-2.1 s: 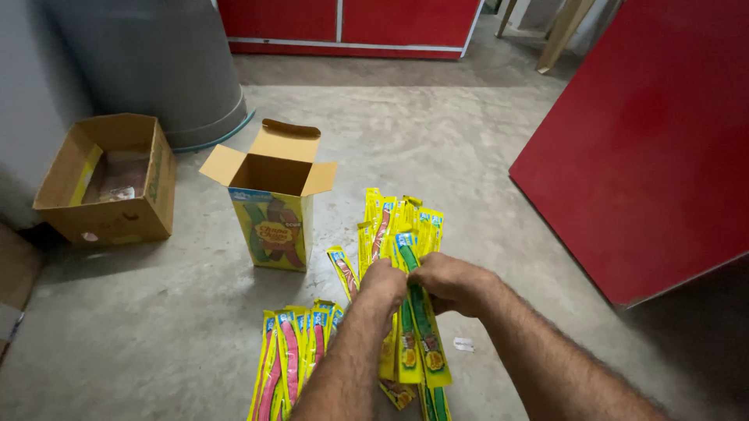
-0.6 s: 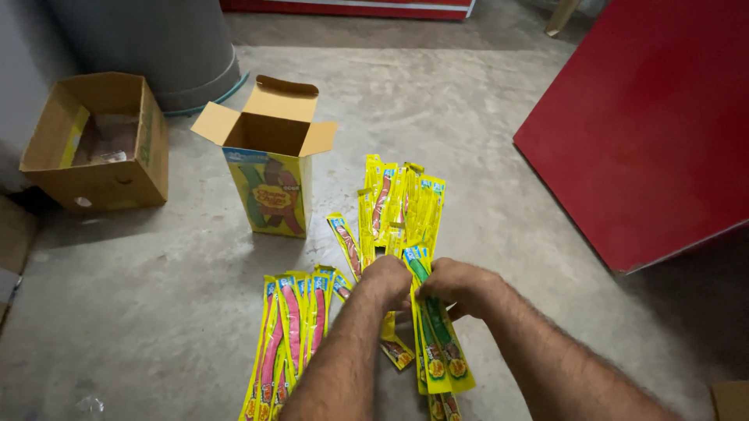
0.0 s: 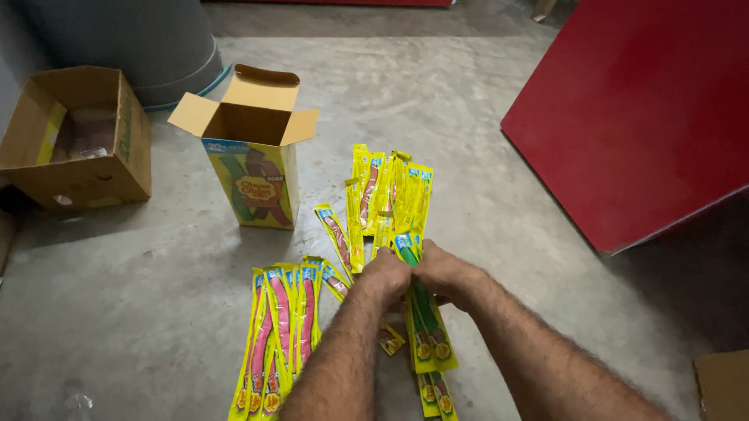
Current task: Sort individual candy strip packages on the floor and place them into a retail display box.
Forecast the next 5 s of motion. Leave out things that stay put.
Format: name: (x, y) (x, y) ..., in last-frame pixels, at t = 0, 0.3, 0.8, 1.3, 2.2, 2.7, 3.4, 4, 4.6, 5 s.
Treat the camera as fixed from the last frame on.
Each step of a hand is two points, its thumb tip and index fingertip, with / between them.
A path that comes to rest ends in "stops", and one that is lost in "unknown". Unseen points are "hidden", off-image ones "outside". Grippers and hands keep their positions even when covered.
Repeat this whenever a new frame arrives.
bunch of green candy strips: (424, 304) (423, 309) (411, 333) (398, 319) stops
left hand: (393, 303)/(394, 283) (403, 303)/(398, 279) (407, 291)/(394, 276) (387, 261)/(385, 256) (351, 227)/(353, 219) (348, 222)/(345, 217) (358, 228)/(354, 221) (346, 233)/(348, 225) (347, 235)/(346, 224) (345, 248)/(342, 242)
right hand: (395, 272)/(393, 264) (401, 278)/(399, 274) (403, 285)/(418, 280) (406, 257)/(406, 240) (384, 213)/(386, 207) (378, 213)/(378, 210) (384, 214)/(384, 208) (380, 220)/(381, 214) (382, 229)/(383, 219) (363, 241)/(362, 230)

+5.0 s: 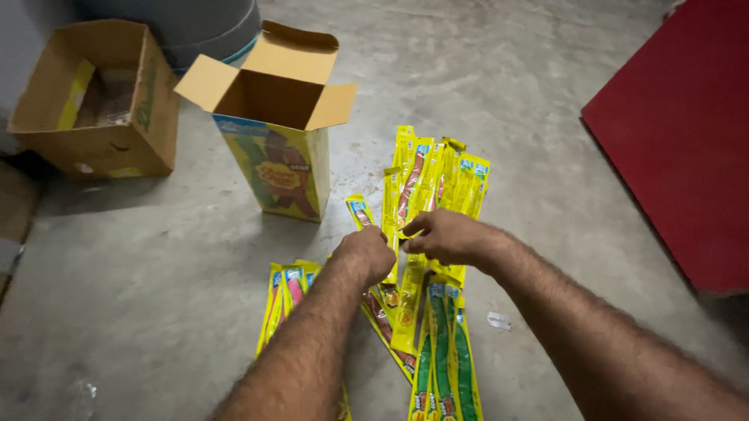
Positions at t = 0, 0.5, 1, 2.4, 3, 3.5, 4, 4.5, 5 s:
bunch of pink candy strips: (287, 310) (287, 310) (296, 363) outside outside outside outside outside outside
left hand: (385, 253)/(382, 244) (360, 293)/(331, 257) (303, 328)/(260, 307) outside/(99, 419) outside outside/(121, 403) outside/(126, 405) outside/(121, 413) outside
right hand: (406, 250)/(406, 235) (357, 302)/(354, 273) (301, 342)/(318, 275) (202, 393)/(203, 358) outside/(170, 376) outside/(160, 380) outside/(146, 402) outside/(155, 406) outside/(169, 400)

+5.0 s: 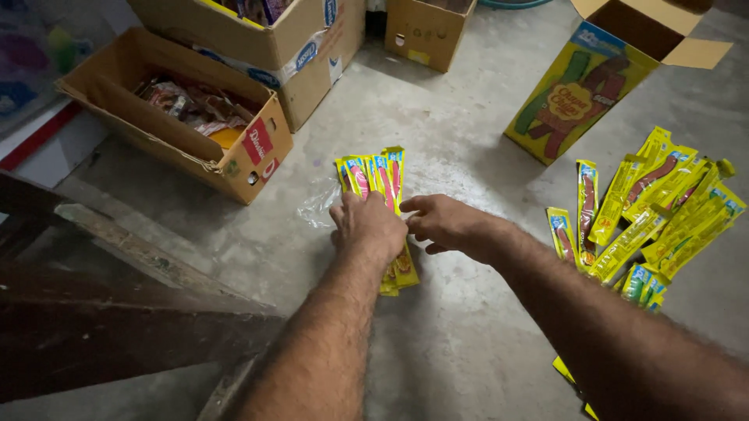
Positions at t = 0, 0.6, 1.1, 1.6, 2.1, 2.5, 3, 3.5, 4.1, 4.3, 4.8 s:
bunch of green candy strips: (641, 292) (641, 292) (641, 292) (641, 292) (641, 292) (641, 292) (653, 342) (611, 339) (523, 297) (491, 277) (442, 254)
left hand: (396, 223)/(378, 204) (389, 222)/(367, 200) (391, 222)/(370, 196) (417, 215)/(410, 195) (524, 243)/(507, 223) (594, 268)/(572, 253) (624, 308)/(587, 284) (582, 305)/(567, 302) (518, 267)/(506, 262) (485, 253)/(471, 249) (440, 240)/(419, 237)
right hand: (409, 226)/(403, 211) (401, 241)/(392, 210) (393, 235)/(387, 214) (429, 236)/(433, 212) (522, 253)/(528, 228) (598, 275)/(611, 257) (627, 310)/(628, 292) (596, 309)/(611, 289) (529, 283)/(529, 245) (492, 264)/(494, 226) (450, 249)/(450, 217)

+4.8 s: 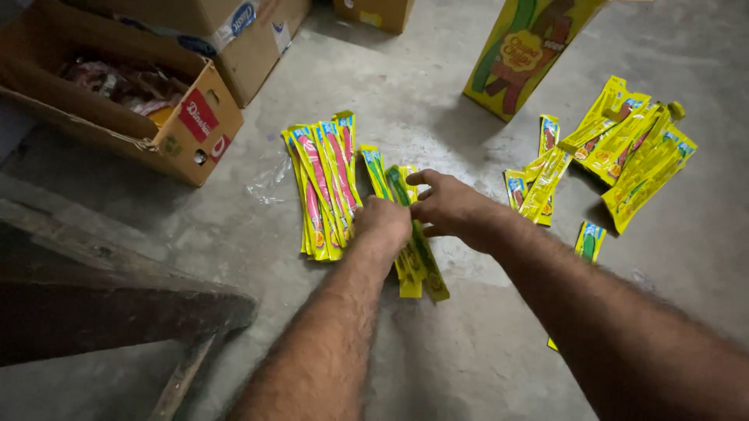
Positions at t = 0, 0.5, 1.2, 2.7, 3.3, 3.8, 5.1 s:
bunch of green candy strips: (401, 222) (403, 231) (397, 227) (399, 226) (388, 212) stops
single green candy strip: (576, 284) (576, 284) (576, 284) (576, 284) (576, 284) (576, 284) (606, 287)
left hand: (401, 209)/(381, 208) (400, 221)/(363, 201) (385, 226)/(355, 207) (392, 224)/(373, 201) (462, 213)/(450, 192) (549, 228)/(543, 219) (556, 239)/(552, 223)
right hand: (408, 216)/(408, 184) (402, 223)/(406, 200) (426, 240)/(400, 219) (403, 227)/(404, 194) (461, 219)/(467, 194) (565, 239)/(562, 220) (557, 271)/(557, 257)

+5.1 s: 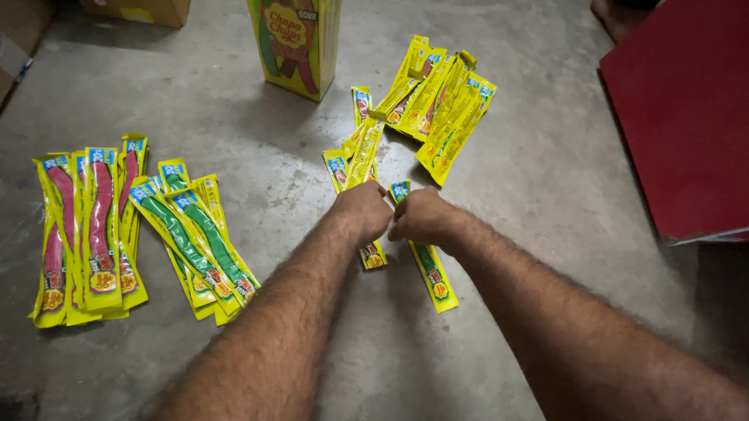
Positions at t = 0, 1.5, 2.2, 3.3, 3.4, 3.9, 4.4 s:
single green candy strip: (424, 247) (372, 208) (223, 238) (188, 253) stops
left hand: (382, 211)/(381, 195) (365, 176)/(348, 162) (221, 203)/(213, 196) (254, 211)/(223, 191) (277, 209)/(256, 192) (337, 186)/(329, 181) (331, 187)/(327, 180)
right hand: (394, 240)/(397, 225) (368, 183)/(384, 147) (234, 214)/(242, 194) (268, 219)/(280, 201) (292, 215)/(300, 199) (376, 189)/(376, 182) (365, 185)/(364, 178)

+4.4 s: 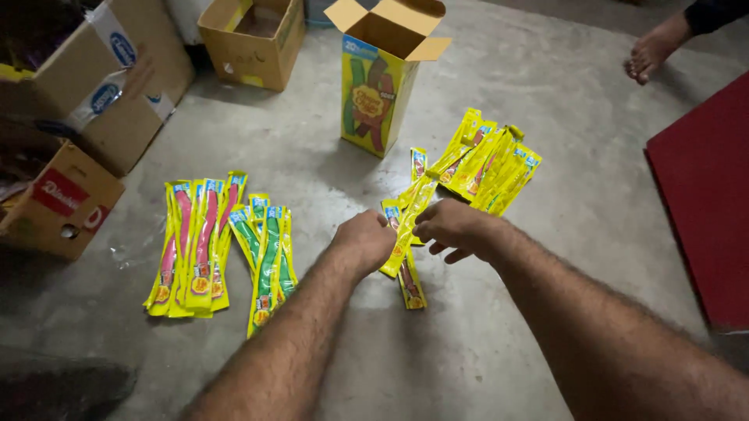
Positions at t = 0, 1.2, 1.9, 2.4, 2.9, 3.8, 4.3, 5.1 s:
brown candy strip in yellow wrapper: (405, 257) (383, 256) (382, 259) (381, 258) (362, 256) (343, 229) (354, 226) (347, 231)
brown candy strip in yellow wrapper: (408, 226) (407, 208) (379, 225) (381, 235) (369, 230) (354, 266) (364, 261) (362, 250)
left hand: (386, 232)/(382, 225) (399, 233)/(387, 229) (384, 243)/(377, 241) (385, 247)/(371, 234) (378, 246)/(367, 227) (359, 244)/(353, 230) (360, 239)/(362, 234) (359, 223)/(358, 233)
right hand: (417, 234)/(415, 227) (404, 239)/(397, 234) (392, 254)/(383, 241) (391, 255)/(386, 246) (376, 251)/(379, 226) (370, 246)/(365, 238) (359, 246)/(380, 219) (362, 217)/(361, 223)

